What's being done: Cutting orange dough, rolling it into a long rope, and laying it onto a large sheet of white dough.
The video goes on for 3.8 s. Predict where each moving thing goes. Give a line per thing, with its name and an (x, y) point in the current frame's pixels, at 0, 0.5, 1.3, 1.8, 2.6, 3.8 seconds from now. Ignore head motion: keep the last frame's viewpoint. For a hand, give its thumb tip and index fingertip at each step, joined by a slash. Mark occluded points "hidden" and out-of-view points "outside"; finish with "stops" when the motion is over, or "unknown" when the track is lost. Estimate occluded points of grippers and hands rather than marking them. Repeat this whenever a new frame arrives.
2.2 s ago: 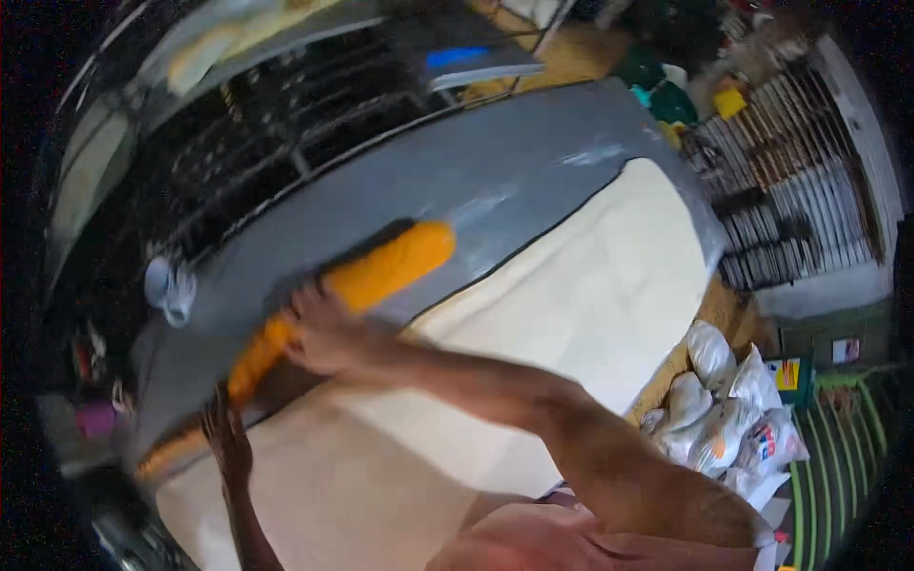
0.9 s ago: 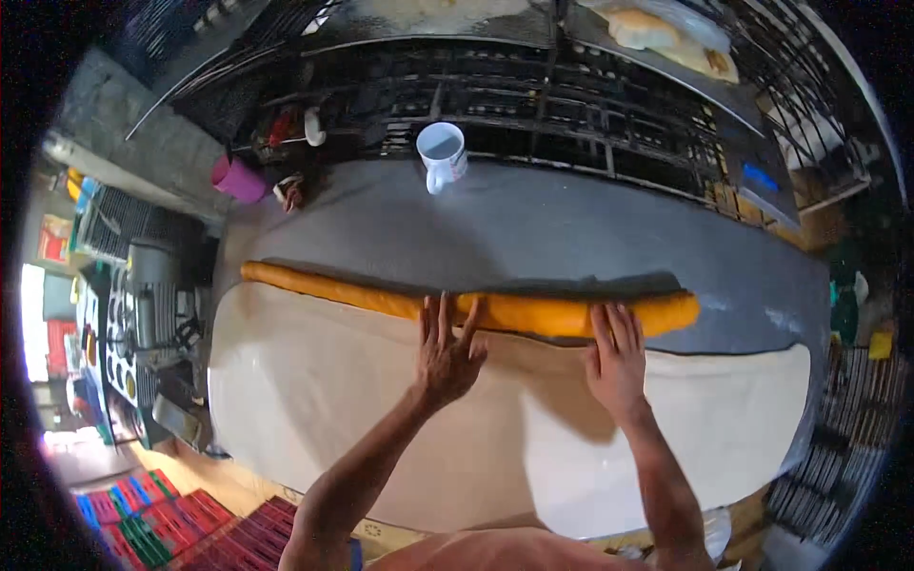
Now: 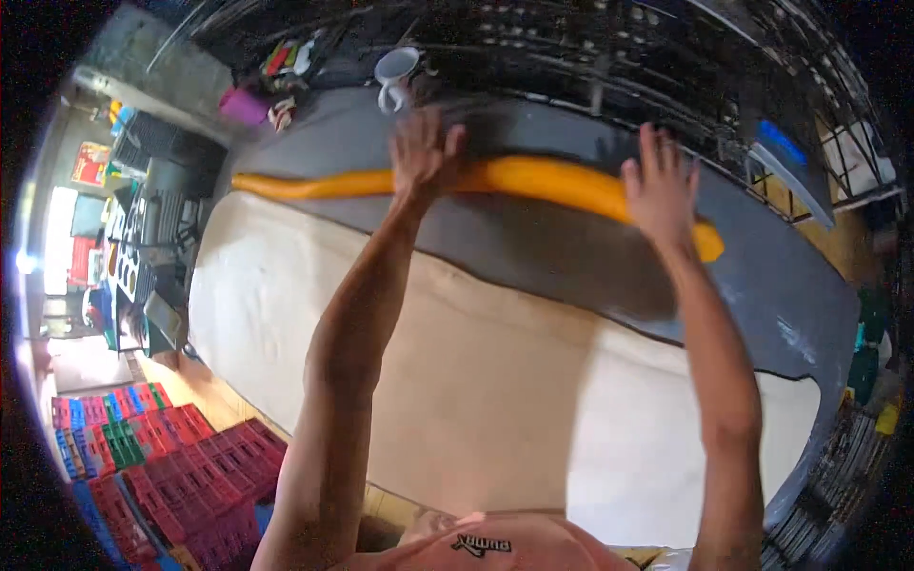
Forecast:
long orange dough rope: (483, 176) (445, 199) (559, 202) (544, 195) (531, 230) (588, 233)
left hand: (455, 153)/(439, 123) (498, 171)/(473, 132) (529, 197)/(524, 158) (535, 151)/(500, 115) (619, 267)/(618, 217) (657, 232)/(642, 194)
right hand: (631, 175)/(644, 138) (585, 211)/(605, 173) (645, 178)/(655, 147) (689, 209)/(698, 172) (668, 257)/(680, 228) (750, 238)/(754, 212)

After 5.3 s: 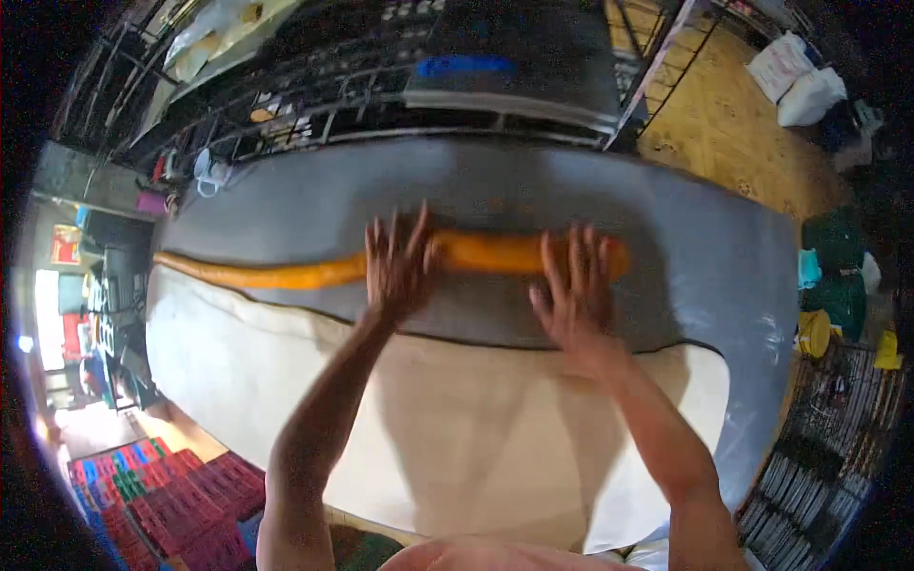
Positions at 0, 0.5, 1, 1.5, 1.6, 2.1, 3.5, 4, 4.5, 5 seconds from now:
long orange dough rope: (354, 267) (347, 284) (405, 284) (462, 278) (457, 275) (503, 279) (517, 203) (399, 258) (315, 307) (270, 324)
left hand: (440, 246)/(427, 203) (477, 277)/(463, 231) (510, 312)/(505, 261) (527, 301)/(529, 255) (528, 283)/(529, 239) (568, 315)/(576, 267) (493, 183)/(483, 144) (508, 271)/(489, 237) (384, 490)/(370, 462) (299, 523)/(295, 512)
right hand: (540, 273)/(551, 229) (517, 284)/(513, 245) (538, 308)/(538, 267) (593, 300)/(602, 256) (596, 309)/(609, 265) (626, 312)/(637, 271) (665, 195)/(679, 159) (690, 287)/(696, 255) (575, 488)/(581, 461) (327, 429)/(321, 395)

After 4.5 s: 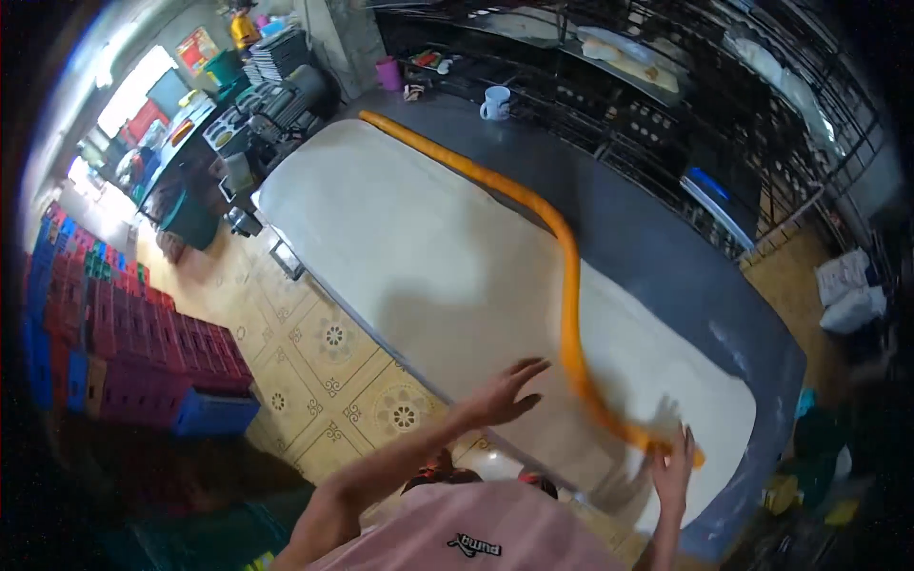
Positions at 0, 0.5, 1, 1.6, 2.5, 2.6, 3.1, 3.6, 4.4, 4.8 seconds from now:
long orange dough rope: (566, 240) (551, 224) (566, 226) (470, 233) (471, 246) (447, 229) (368, 276) (349, 251) (397, 282) (407, 279)
left hand: (537, 397)/(546, 366) (323, 421)/(323, 409) (306, 353)/(309, 344) (365, 160)/(372, 143) (403, 148)/(408, 145) (381, 139)/(389, 138) (275, 214)/(278, 186) (277, 204)/(288, 194) (292, 241)/(304, 214) (313, 268)/(330, 240)
right hand: (660, 451)/(677, 423) (511, 327)/(528, 298) (569, 248)/(588, 230) (470, 277)/(498, 269) (442, 180)/(448, 184) (414, 170)/(420, 173) (324, 258)/(337, 232) (298, 230)/(308, 216) (341, 274)/(350, 250) (359, 269)/(367, 241)

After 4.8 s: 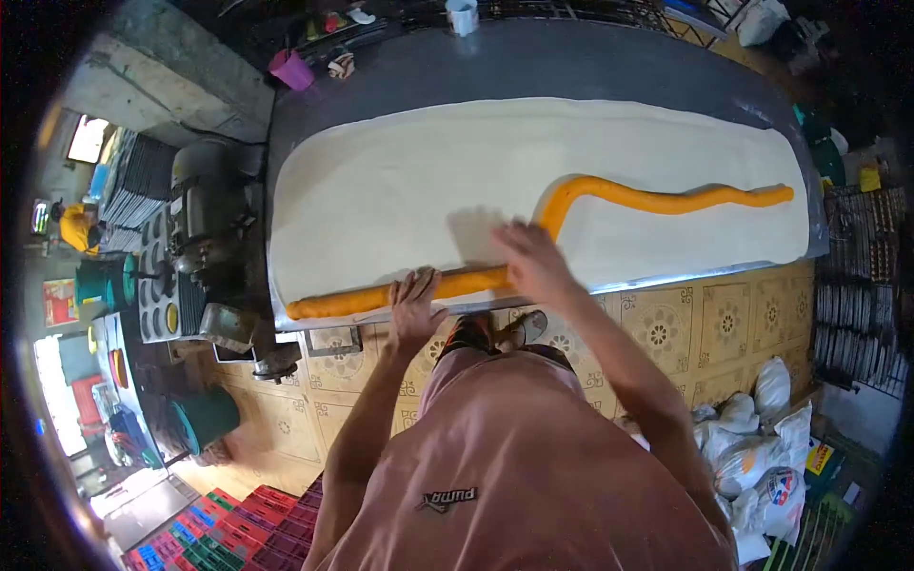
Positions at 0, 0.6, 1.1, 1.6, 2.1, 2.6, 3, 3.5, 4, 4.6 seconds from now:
long orange dough rope: (546, 228) (600, 273) (597, 255) (643, 266) (666, 254) (697, 255) (696, 252) (708, 250) (725, 257) (724, 252)
left hand: (449, 313)/(437, 271) (519, 297)/(519, 268) (605, 283)/(595, 247) (631, 283)/(627, 251) (687, 264)/(684, 239) (721, 270)/(715, 240) (740, 245)/(731, 213) (744, 264)/(744, 240) (732, 267)/(732, 236) (782, 258)/(781, 236)
right hand: (517, 260)/(501, 228) (604, 279)/(604, 255) (646, 222)/(641, 193) (689, 264)/(685, 232) (730, 233)/(726, 217) (759, 223)/(763, 195) (771, 209)/(771, 193) (787, 254)/(787, 233) stops

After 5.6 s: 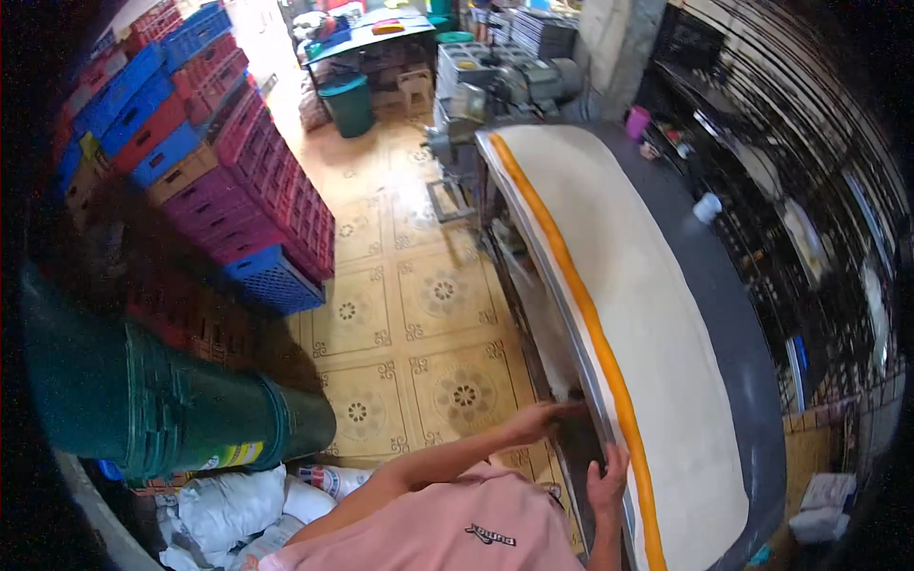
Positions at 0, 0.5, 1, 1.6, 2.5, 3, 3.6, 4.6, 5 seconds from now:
left hand: (548, 431)/(557, 411) (369, 394)/(369, 395) (369, 344)/(372, 348) (315, 224)/(315, 228) (332, 143)/(332, 150) (344, 90)/(343, 93) (375, 48)/(372, 52) (386, 33)/(380, 38) (379, 36)/(371, 33)
right hand: (593, 464)/(609, 445) (507, 354)/(511, 339) (431, 225)/(431, 220) (435, 219)/(439, 226) (402, 109)/(405, 114) (410, 102)/(413, 106) (398, 41)/(402, 41) (389, 31)/(396, 32) (384, 34)/(387, 27)

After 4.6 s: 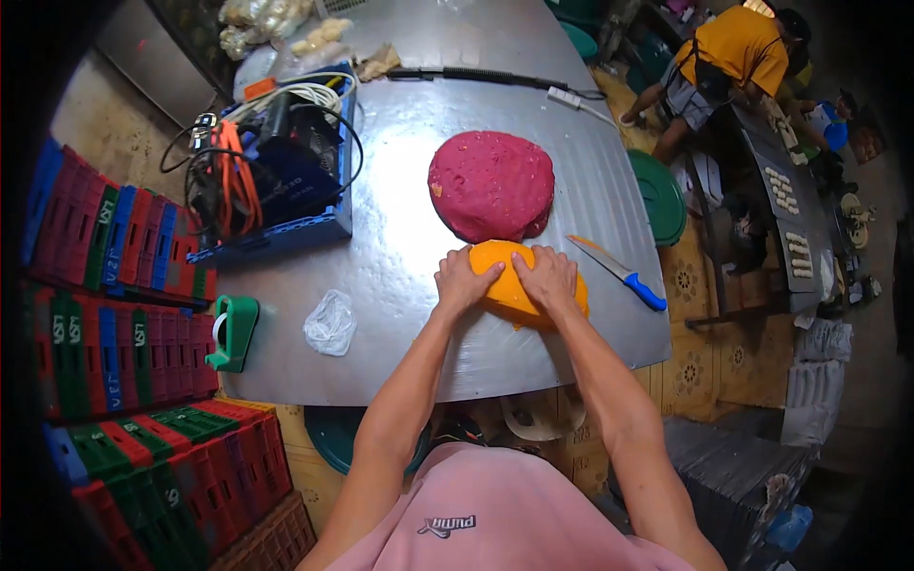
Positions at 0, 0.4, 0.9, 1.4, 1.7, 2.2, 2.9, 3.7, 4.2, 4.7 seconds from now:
thick orange dough lump: (514, 281) (512, 322) (519, 324) (515, 294) (516, 314) (516, 314) (516, 347) (509, 362) (510, 344) (512, 349)
left hand: (502, 268)/(469, 250) (481, 344)/(444, 296) (495, 334)/(505, 301) (499, 314)/(501, 250) (491, 344)/(494, 285) (502, 336)/(507, 284) (496, 360)/(510, 320) (499, 383)/(501, 330) (502, 372)/(501, 313) (498, 375)/(501, 319)
right hand: (518, 260)/(538, 252) (506, 343)/(523, 303) (518, 354)/(535, 301) (516, 312)/(526, 259) (516, 345)/(525, 289) (521, 339)/(536, 290) (528, 369)/(531, 324) (515, 388)/(522, 342) (522, 371)/(526, 317) (539, 382)/(546, 325)

